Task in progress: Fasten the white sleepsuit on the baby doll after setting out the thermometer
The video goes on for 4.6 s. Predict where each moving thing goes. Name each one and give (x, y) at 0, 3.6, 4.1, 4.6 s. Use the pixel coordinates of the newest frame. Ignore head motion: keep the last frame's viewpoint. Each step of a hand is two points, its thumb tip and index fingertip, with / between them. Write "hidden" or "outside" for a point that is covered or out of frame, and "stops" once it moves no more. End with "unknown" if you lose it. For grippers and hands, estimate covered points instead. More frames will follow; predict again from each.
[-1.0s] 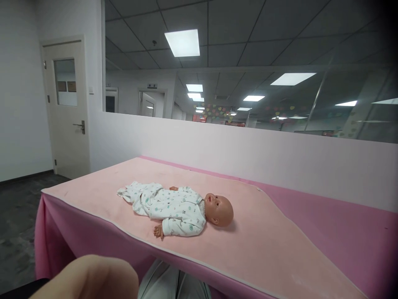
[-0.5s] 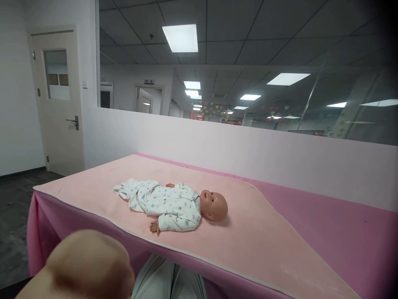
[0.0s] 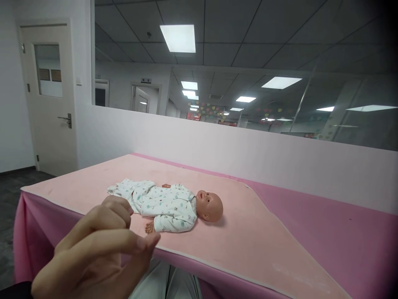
left hand: (156, 227)/(142, 248) outside/(155, 296) unknown
right hand: (179, 197)/(180, 200) (195, 189)/(191, 195) (191, 193)/(191, 198) (195, 195)/(192, 203)

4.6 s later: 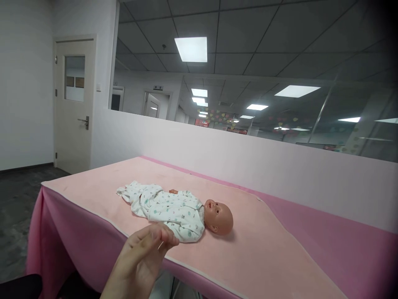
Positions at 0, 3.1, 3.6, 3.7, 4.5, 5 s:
left hand: (163, 226)/(166, 242) (195, 168)/(190, 168) (195, 196)/(194, 196) (196, 197)/(196, 198) (195, 198)/(197, 202) (189, 191)/(191, 192)
right hand: (202, 204)/(198, 212) (204, 223)/(203, 225) unknown

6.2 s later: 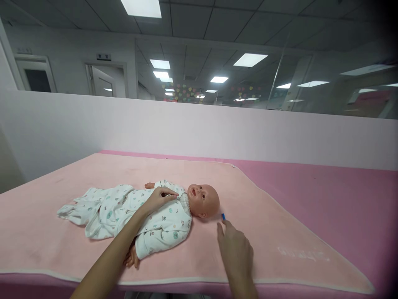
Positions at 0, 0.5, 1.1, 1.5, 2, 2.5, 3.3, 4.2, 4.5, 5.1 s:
thermometer with blue cap: (225, 222) (228, 231) stops
left hand: (178, 196)/(180, 195) (176, 191)/(179, 191) (175, 199)/(180, 195) (175, 197)/(179, 197) (177, 199)/(179, 198) (176, 198)/(178, 197) (159, 198)/(163, 197) (161, 197)/(164, 197) (160, 197)/(161, 200) (159, 198)/(158, 199)
right hand: (218, 224)/(218, 228) (181, 206)/(176, 193) (180, 205)/(176, 207) (179, 201)/(174, 201) (179, 201)/(176, 199) (180, 201)/(175, 199) (169, 204)/(166, 202) (165, 201)/(163, 202) stops

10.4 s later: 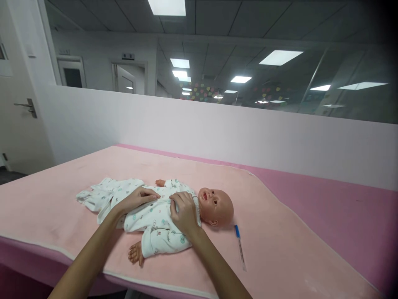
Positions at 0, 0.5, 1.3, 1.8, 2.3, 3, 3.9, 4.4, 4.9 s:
left hand: (157, 198)/(161, 198) (157, 198)/(159, 197) (156, 198)/(159, 198) (155, 209)/(153, 201) (154, 207)/(158, 203) (154, 207)/(158, 204) (154, 207)/(157, 204) (155, 207)/(156, 202) (153, 206)/(157, 196)
right hand: (173, 201)/(169, 201) (155, 207)/(157, 204) (160, 202)/(159, 203) stops

